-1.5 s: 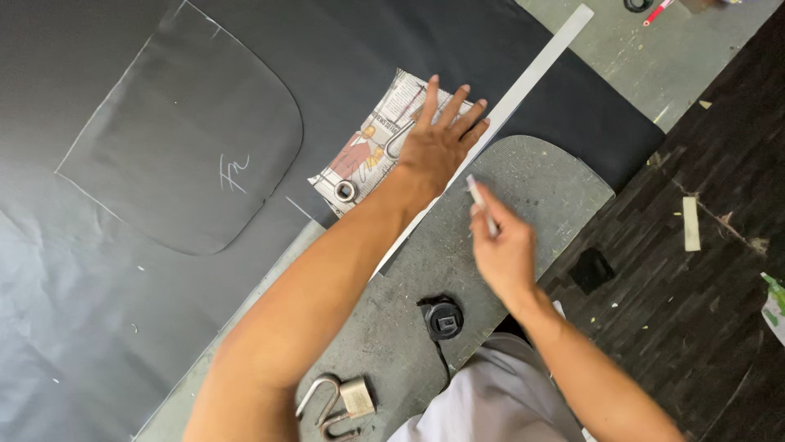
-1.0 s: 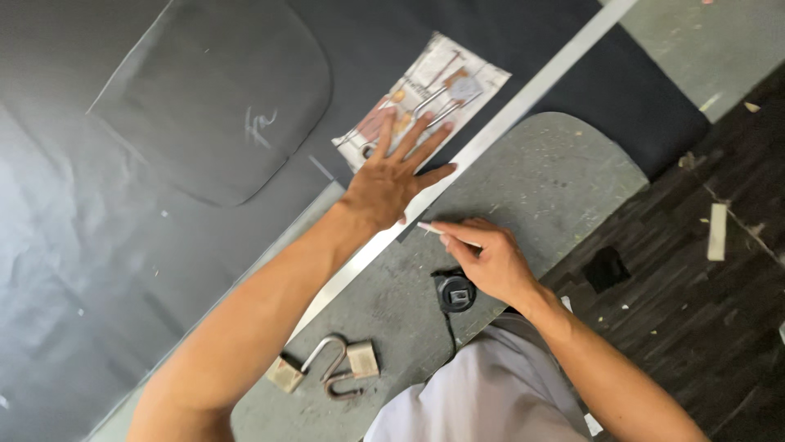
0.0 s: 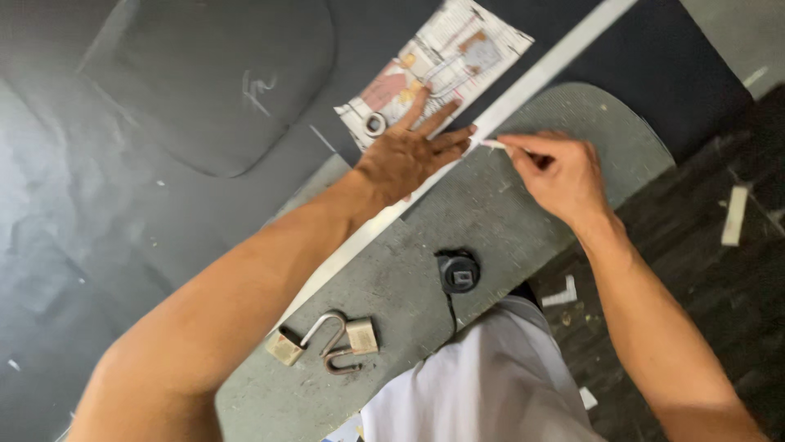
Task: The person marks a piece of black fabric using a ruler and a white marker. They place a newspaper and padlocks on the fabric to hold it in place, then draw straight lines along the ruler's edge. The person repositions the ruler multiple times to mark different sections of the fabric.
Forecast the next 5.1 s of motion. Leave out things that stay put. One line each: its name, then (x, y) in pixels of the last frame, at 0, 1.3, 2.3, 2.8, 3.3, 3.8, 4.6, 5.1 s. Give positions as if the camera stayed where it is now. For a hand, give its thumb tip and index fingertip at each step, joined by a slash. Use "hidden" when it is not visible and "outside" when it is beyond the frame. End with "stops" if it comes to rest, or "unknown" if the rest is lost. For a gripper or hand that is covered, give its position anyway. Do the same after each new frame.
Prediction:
long metal ruler: (444, 167) (406, 181) (410, 177) (394, 180) (393, 174) (394, 179) (414, 199) (414, 199)
white marker pencil: (500, 146) (490, 82) (506, 88) stops
left hand: (407, 176)/(471, 147) (400, 198)/(456, 147) (399, 197)/(453, 147) (398, 190)/(452, 136) (391, 185)/(445, 138) (388, 182)/(438, 147) (457, 191)/(473, 132) (477, 229)/(441, 215)
right hand: (508, 156)/(498, 139) (509, 106)/(490, 96) (542, 119)/(530, 105) (559, 128)/(552, 108) (604, 161)/(596, 146) (660, 175)/(654, 165) outside unknown

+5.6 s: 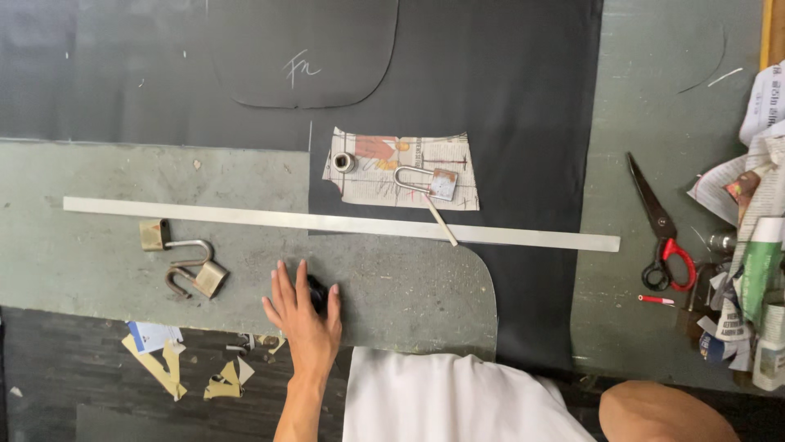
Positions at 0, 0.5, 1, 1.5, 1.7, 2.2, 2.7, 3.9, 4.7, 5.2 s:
long metal ruler: (343, 225) (343, 225) (337, 206) (313, 207) (319, 215) (471, 132) (506, 151) (506, 151) (515, 170) (514, 171)
white marker pencil: (442, 222) (442, 222) (431, 203) (447, 216) (454, 221) (585, 321) (549, 323) (543, 332) (557, 328) (524, 295)
left hand: (334, 288)/(302, 262) (336, 288)/(294, 263) outside (432, 414)/(459, 412) (420, 354)/(441, 336) (458, 222)/(453, 194) (490, 189)/(484, 123) (471, 140)/(507, 69) (477, 138)/(510, 66) (478, 138)/(511, 66)
right hand: outside (446, 246)/(443, 233) (445, 218)/(438, 198) (447, 227)/(456, 209) (449, 235)/(458, 221) (554, 296)/(573, 290) (531, 315)/(551, 301) (528, 323)/(547, 304) (544, 320)/(562, 303) (516, 276)/(535, 253)

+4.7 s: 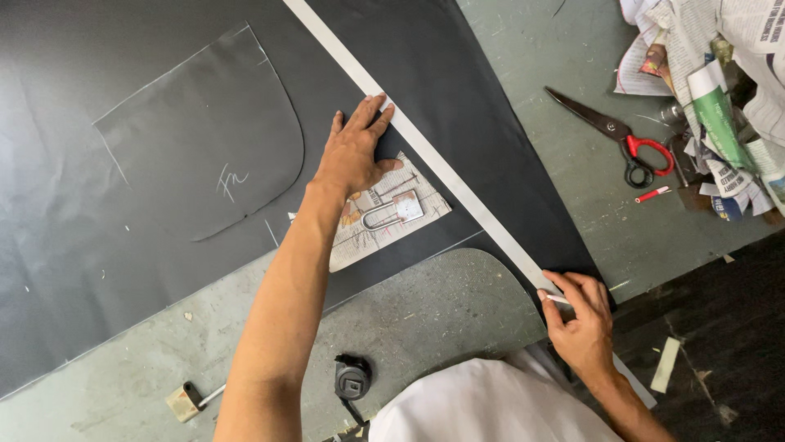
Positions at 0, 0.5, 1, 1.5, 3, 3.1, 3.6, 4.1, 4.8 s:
white marker pencil: (558, 298) (508, 285) (453, 247) (452, 248) (451, 245) (452, 246) (472, 221) (468, 211) (496, 200)
right hand: (543, 297)/(548, 273) (492, 271)/(496, 243) (448, 250)/(447, 211) (445, 251)/(446, 212) (444, 247)/(444, 207) (444, 248)/(444, 207) (478, 233)/(468, 205) (475, 230)/(467, 204) (486, 231)/(486, 205)

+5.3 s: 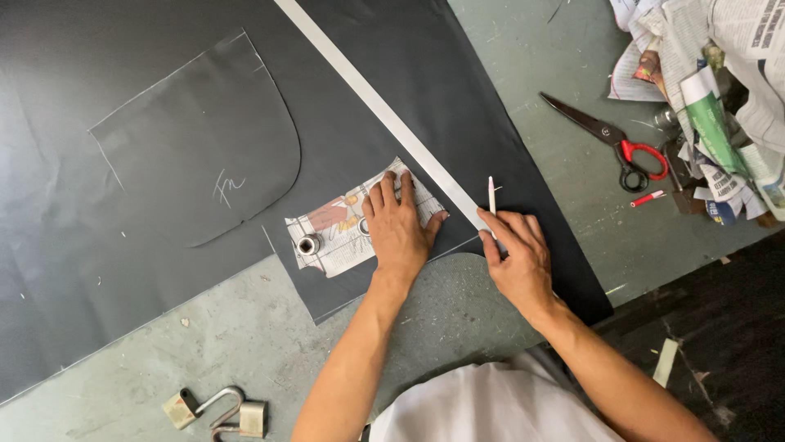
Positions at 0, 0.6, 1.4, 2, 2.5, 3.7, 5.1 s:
long metal ruler: (451, 188) (452, 188) (451, 183) (442, 168) (448, 176) (440, 174) (447, 206)
white marker pencil: (492, 200) (489, 195) (486, 195) (443, 196) (462, 217) (602, 297) (274, 241)
round metal socket weight: (308, 246) (308, 246) hidden hidden hidden hidden (275, 278)
left hand: (445, 215)/(404, 170) (436, 197)/(402, 167) (402, 124)/(365, 83) (404, 124)/(368, 79) (409, 125)/(370, 76) (263, 197)/(245, 180) (311, 271)/(259, 218)
right hand: (482, 233)/(481, 207) (481, 234)/(479, 210) (491, 235)/(487, 205) (446, 215)/(441, 191) (474, 246)/(470, 220) (570, 340)/(589, 314) (286, 282)/(274, 259)

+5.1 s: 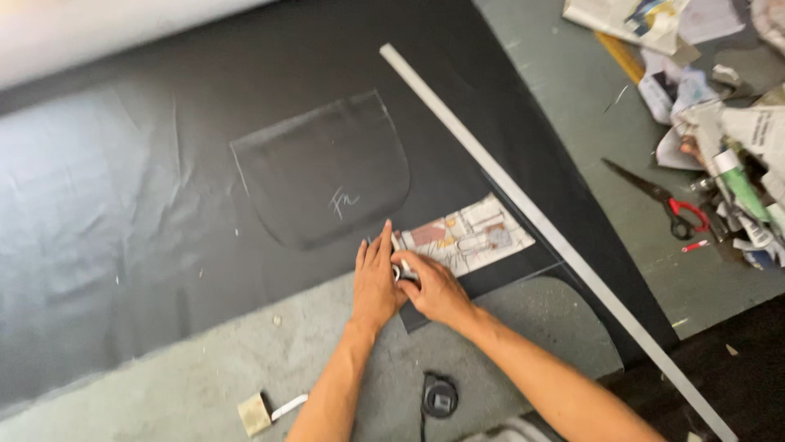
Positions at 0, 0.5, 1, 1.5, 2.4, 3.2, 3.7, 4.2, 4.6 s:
white marker pencil: (396, 242) (421, 220) (465, 258) (622, 270) (502, 249) (746, 225) (759, 220) (665, 222) (499, 235)
round metal socket weight: (400, 270) (414, 249) (414, 240) stops
dark rusty padlock: (722, 244) (722, 244) (722, 244) (722, 244) (722, 244) (722, 244) (746, 245) (641, 240) (487, 253)
left hand: (411, 280)/(386, 222) (426, 288)/(380, 223) (425, 283)/(386, 220) (379, 289)/(355, 262) (279, 412)/(257, 379) (448, 303)/(434, 275) (447, 303)/(433, 276) (447, 299)/(437, 268) (439, 294)/(432, 268)
right hand: (400, 281)/(395, 257) (415, 261)/(416, 232) (458, 289)/(459, 260) (592, 301)/(608, 283) (511, 285)/(506, 265) (721, 265)/(734, 230) (749, 266)/(747, 234) (642, 256)/(649, 225) (494, 277)/(492, 241)

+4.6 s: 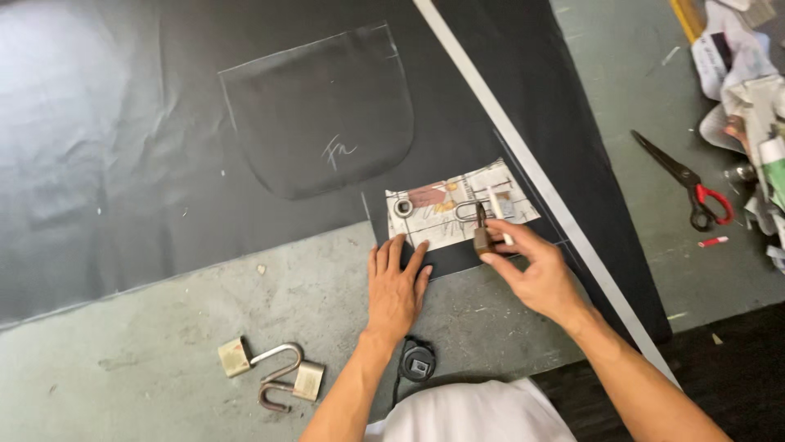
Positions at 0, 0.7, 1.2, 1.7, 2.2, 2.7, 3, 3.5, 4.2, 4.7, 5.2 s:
long metal ruler: (543, 187) (543, 187) (543, 187) (567, 193) (570, 187) (564, 183) (562, 184) (560, 188) stops
white marker pencil: (499, 215) (442, 194) (622, 226) (634, 245) (628, 238) (622, 235) (635, 233) (580, 251) (593, 249) (632, 252) (626, 250)
dark rusty padlock: (483, 233) (433, 220) (443, 212) stops
left hand: (428, 270)/(424, 242) (427, 269)/(422, 248) (419, 230)/(397, 198) (420, 215)/(408, 191) (422, 218)/(404, 188) (392, 248)/(371, 222) (372, 281)/(356, 260) (368, 292)/(356, 272) stops
right hand: (488, 259)/(491, 220) (446, 246)/(442, 211) (590, 258)/(606, 232) (602, 273)/(618, 249) (596, 267)/(613, 242) (591, 264)/(605, 240) (597, 263)/(613, 242) (559, 282)/(567, 261) (570, 282)/(579, 260) (595, 280)/(614, 259) (594, 279)/(611, 260)

